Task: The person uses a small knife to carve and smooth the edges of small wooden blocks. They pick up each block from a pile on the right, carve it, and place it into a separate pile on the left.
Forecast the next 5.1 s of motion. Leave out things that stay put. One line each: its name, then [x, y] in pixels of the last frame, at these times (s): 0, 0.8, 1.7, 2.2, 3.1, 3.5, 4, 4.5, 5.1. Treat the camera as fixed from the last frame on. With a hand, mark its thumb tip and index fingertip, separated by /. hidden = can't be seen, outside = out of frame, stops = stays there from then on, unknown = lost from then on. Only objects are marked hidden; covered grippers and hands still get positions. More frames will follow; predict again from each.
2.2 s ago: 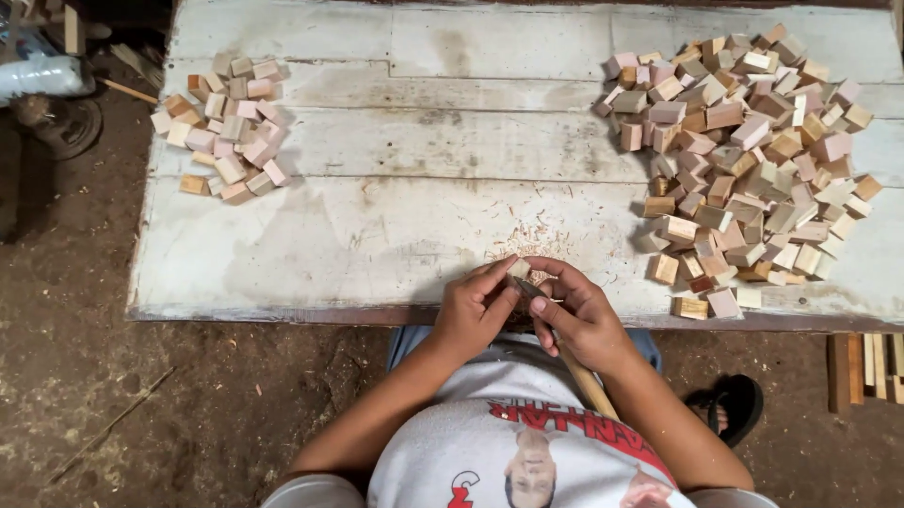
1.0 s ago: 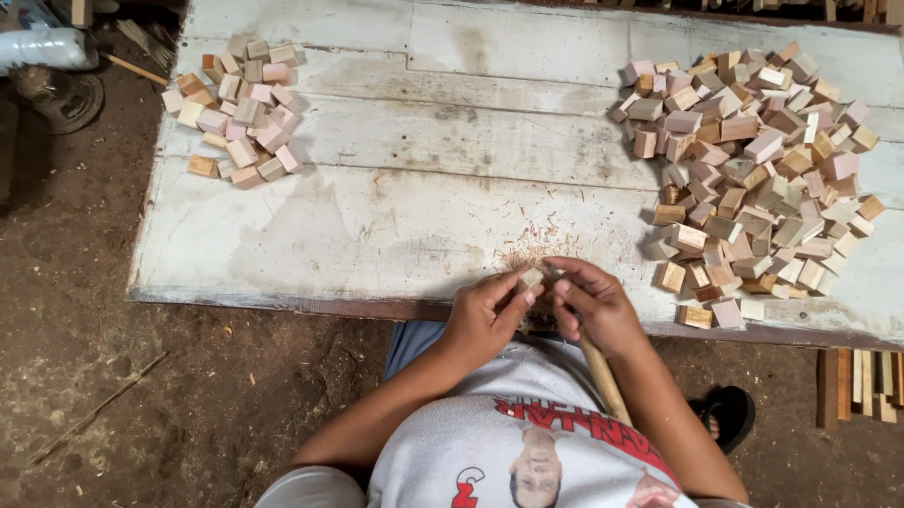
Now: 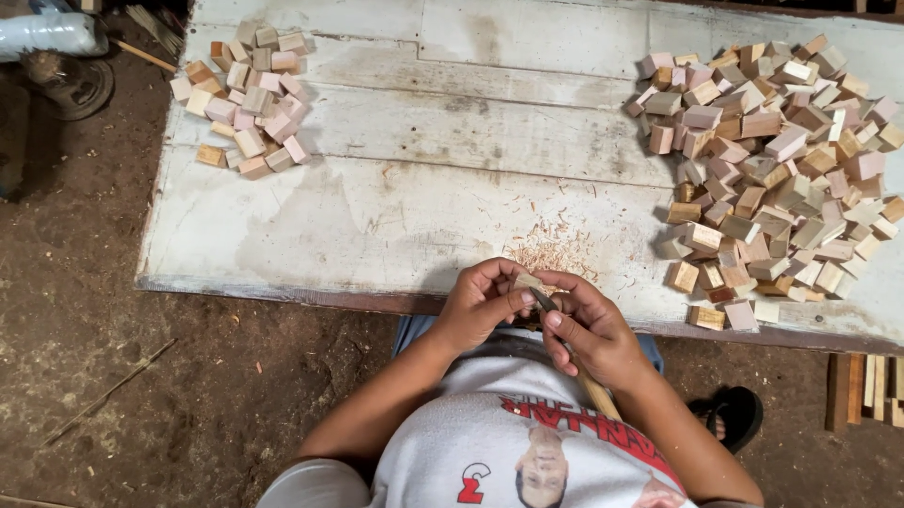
pale grey-beige wooden block: [528, 284] [529, 286] [526, 287] [524, 278] [535, 302] [519, 274] [525, 285] [530, 290] [519, 273]
left hand: [531, 294]/[528, 282] [532, 303]/[528, 278] [532, 297]/[525, 270] [527, 295]/[519, 265] [535, 322]/[533, 290] [517, 282]/[523, 257] [529, 299]/[523, 273] [531, 304]/[527, 275] [519, 283]/[518, 257]
right hand: [553, 315]/[539, 277] [553, 310]/[538, 275] [562, 296]/[548, 271] [552, 303]/[537, 258] [557, 291]/[543, 267] [548, 307]/[535, 264] [558, 297]/[541, 270] [558, 289]/[545, 266] [545, 307]/[533, 269]

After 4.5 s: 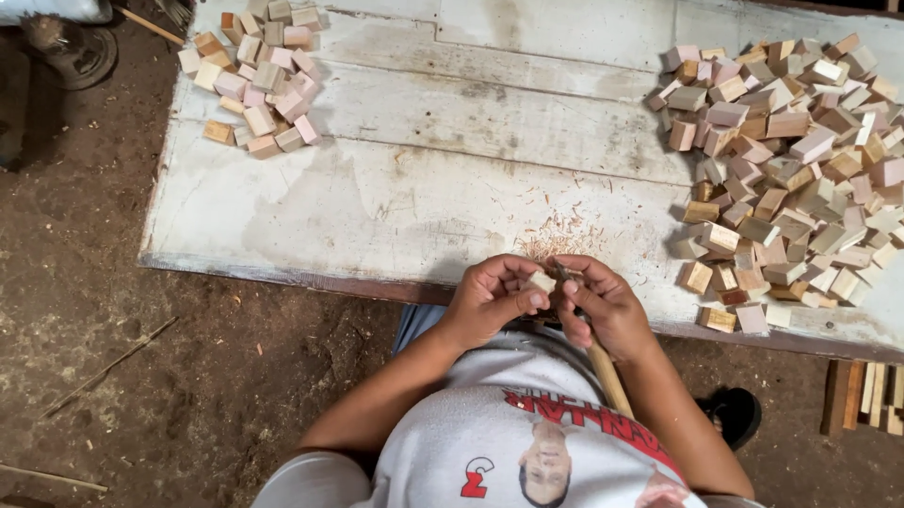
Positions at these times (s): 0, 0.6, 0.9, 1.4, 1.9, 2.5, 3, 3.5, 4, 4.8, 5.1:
carving knife with long wooden handle: [602, 363] [593, 370] [595, 371] [601, 369] [602, 368] [597, 368] [595, 372] [630, 360] [597, 366] [582, 371] [587, 373]
pale grey-beige wooden block: [542, 284] [531, 266] [536, 271] [537, 272] [538, 270] [528, 282] [524, 282] [526, 271] [532, 277] stops
left hand: [543, 298]/[539, 268] [531, 277]/[531, 250] [535, 286]/[531, 263] [536, 286]/[533, 263] [537, 282]/[535, 259] [529, 280]/[532, 264] [525, 281]/[525, 276] [521, 277]/[534, 244] [519, 287]/[527, 254] [532, 290]/[530, 271] [534, 292]/[534, 279]
right hand: [570, 284]/[558, 260] [557, 302]/[546, 262] [556, 299]/[545, 262] [569, 295]/[553, 266] [566, 292]/[550, 256] [566, 297]/[555, 246] [557, 300]/[541, 268] [614, 271]/[604, 231] [563, 287]/[548, 259] [545, 300]/[538, 260] [553, 301]/[542, 264]

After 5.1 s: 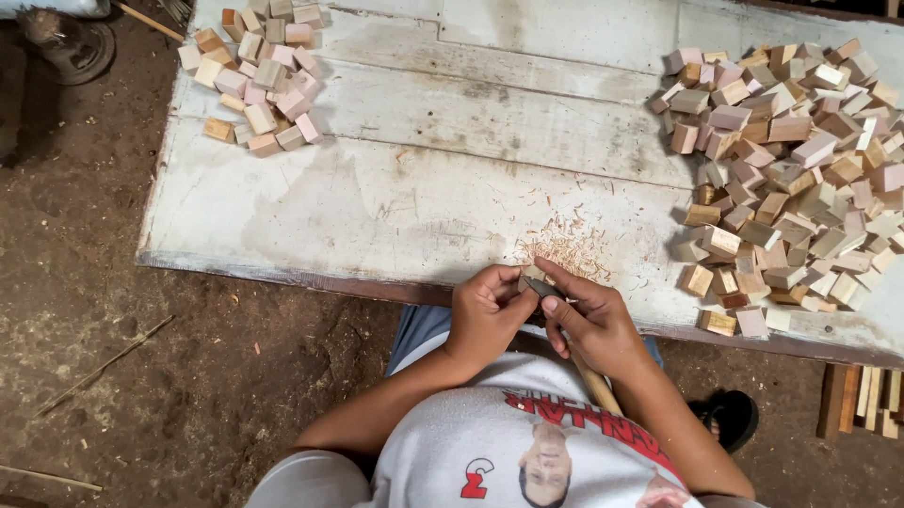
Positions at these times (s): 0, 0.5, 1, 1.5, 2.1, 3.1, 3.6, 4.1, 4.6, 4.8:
carving knife with long wooden handle: [586, 373] [590, 372] [612, 366] [589, 374] [595, 375] [593, 370] stops
left hand: [534, 292]/[533, 278] [533, 290]/[521, 281] [531, 284]/[535, 263] [532, 285]/[524, 264] [528, 283]/[523, 274] [534, 287]/[526, 265] [528, 269]/[531, 248] [526, 282]/[525, 257] stops
right hand: [552, 301]/[541, 263] [553, 297]/[540, 263] [589, 297]/[572, 256] [553, 309]/[540, 268] [561, 304]/[546, 271] [557, 303]/[540, 268] [565, 294]/[551, 258] [552, 306]/[538, 255] [564, 290]/[545, 262] [557, 297]/[543, 261]

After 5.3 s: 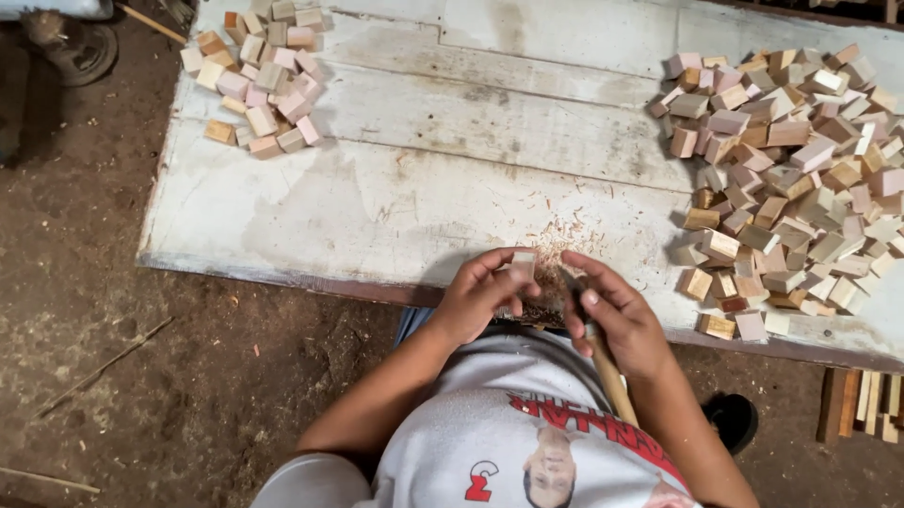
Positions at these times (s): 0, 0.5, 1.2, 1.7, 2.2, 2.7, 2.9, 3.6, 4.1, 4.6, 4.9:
carving knife with long wooden handle: [607, 370] [593, 376] [594, 374] [598, 372] [592, 373] [589, 371] [589, 371] [564, 328] [421, 205] [556, 279] [681, 374]
pale grey-beige wooden block: [523, 262] [528, 276] [534, 287] [534, 300] [529, 282] [523, 270] [522, 270] [456, 241] [307, 121] [321, 119] [329, 118]
left hand: [518, 271]/[530, 251] [529, 287]/[528, 267] [541, 301]/[536, 275] [536, 306]/[538, 281] [536, 292]/[529, 265] [529, 286]/[529, 259] [528, 284]/[530, 267] [459, 256]/[443, 232] [316, 139]/[298, 115] [343, 124]/[274, 84] [609, 221]/[619, 193]
right hand: [583, 294]/[567, 256] [553, 306]/[539, 269] [559, 302]/[545, 276] [564, 291]/[552, 273] [556, 302]/[543, 268] [550, 299]/[538, 262] [553, 297]/[538, 266] [520, 240]/[511, 215] [316, 108]/[323, 91] [478, 165]/[474, 142] [695, 290]/[680, 258]

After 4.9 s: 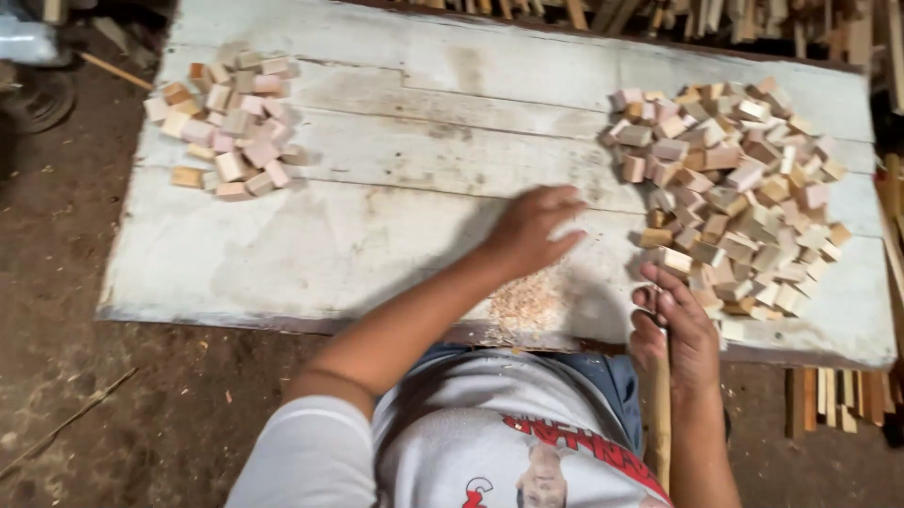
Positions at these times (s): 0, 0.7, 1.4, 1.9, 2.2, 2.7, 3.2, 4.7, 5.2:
carving knife with long wooden handle: [661, 378] [645, 387] [605, 387] [625, 374] [597, 388] [607, 382] [591, 395] stops
golden-brown wooden block: [655, 237] [586, 268] [543, 283] [545, 294] [536, 293] [538, 302] [525, 296] stops
left hand: [580, 237]/[587, 210] [592, 285]/[591, 262] [552, 301]/[544, 276] [548, 308]/[544, 286] [543, 302]/[542, 291] [545, 314]/[537, 299] [535, 309]/[531, 290] [528, 298]/[530, 276] [527, 308]/[525, 281]
right hand: [665, 297]/[648, 267] [618, 310]/[616, 268] [565, 305]/[552, 277] [597, 293]/[586, 259] [559, 312]/[550, 277] [572, 302]/[558, 280] [556, 331]/[540, 289] [560, 318]/[544, 287] [550, 326]/[537, 279]

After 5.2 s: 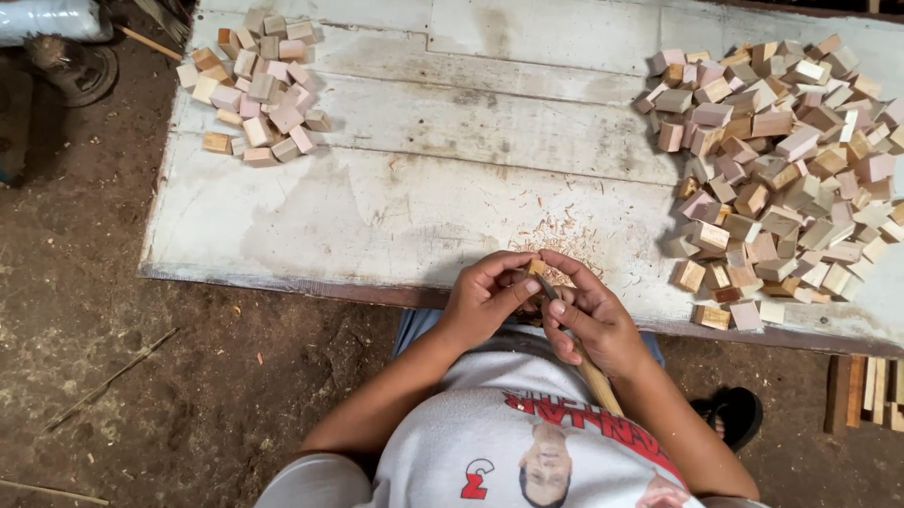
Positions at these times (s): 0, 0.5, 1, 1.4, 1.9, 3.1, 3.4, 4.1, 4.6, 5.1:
carving knife with long wooden handle: [592, 373] [589, 374] [592, 373] [597, 368] [589, 372] [584, 372] [584, 371] [593, 370] [627, 360] [584, 374]
golden-brown wooden block: [535, 267] [530, 272] [534, 272] [529, 276] [524, 279] [531, 272] [530, 274] [524, 279] [517, 279] [518, 273]
left hand: [532, 285]/[533, 258] [525, 288]/[521, 265] [528, 289]/[524, 267] [521, 269]/[536, 254] [531, 292]/[527, 271] [526, 294]/[519, 283] [527, 292]/[519, 289] [534, 289]/[518, 282] [521, 293]/[505, 290] [523, 283]/[517, 270]
right hand: [553, 303]/[544, 255] [549, 306]/[536, 265] [552, 304]/[538, 267] [561, 292]/[549, 260] [550, 305]/[535, 271] [545, 305]/[536, 259] [546, 304]/[535, 261] [554, 298]/[538, 265] [601, 269]/[589, 237] [545, 307]/[529, 268]

